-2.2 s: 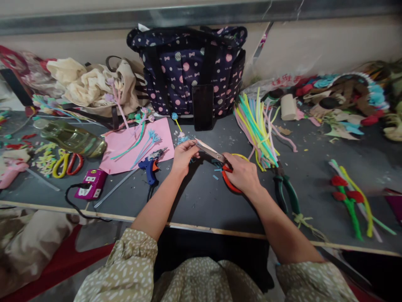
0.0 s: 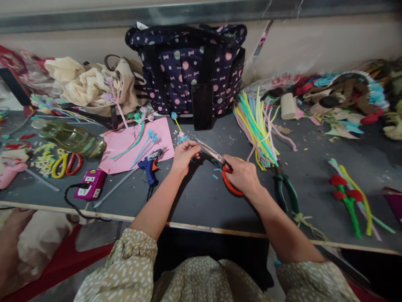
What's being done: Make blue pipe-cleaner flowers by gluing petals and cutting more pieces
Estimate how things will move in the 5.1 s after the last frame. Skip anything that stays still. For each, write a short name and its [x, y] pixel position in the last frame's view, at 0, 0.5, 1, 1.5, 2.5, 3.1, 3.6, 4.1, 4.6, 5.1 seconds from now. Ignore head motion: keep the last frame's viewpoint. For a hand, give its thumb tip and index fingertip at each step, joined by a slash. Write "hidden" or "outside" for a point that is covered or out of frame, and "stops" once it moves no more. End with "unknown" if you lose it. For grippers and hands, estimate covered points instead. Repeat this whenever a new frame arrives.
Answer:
right hand: [228, 169]/[223, 164] [230, 164]/[225, 154] stops

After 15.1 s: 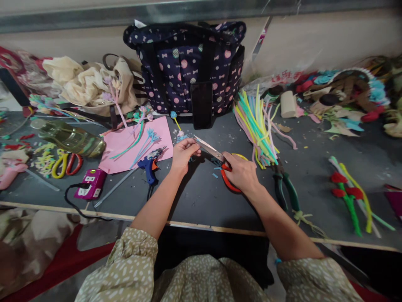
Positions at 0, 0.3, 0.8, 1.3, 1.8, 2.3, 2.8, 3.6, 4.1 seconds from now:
red-handled scissors: [222, 159] [222, 159] [223, 159] [222, 159] [228, 154] [228, 153] [228, 153] [226, 154] [232, 151]
small bunch of blue pipe-cleaner pieces: [192, 141] [192, 141] [192, 141] [193, 142] [194, 144] [188, 152] hidden hidden hidden
left hand: [200, 145]/[196, 145] [200, 146]/[195, 145] [200, 145]/[196, 144] [201, 145]/[197, 144] [198, 145]/[196, 141] [188, 148]/[192, 146] [193, 155]/[196, 155] [197, 153]/[211, 138] [191, 144]/[195, 138]
right hand: [227, 166]/[223, 159] [227, 166]/[222, 160] [227, 167]/[222, 161] [226, 167]/[222, 163] [231, 161]/[227, 152] [232, 161]/[228, 152] [231, 161]/[227, 152] [231, 160]/[229, 150] [235, 157]/[233, 147]

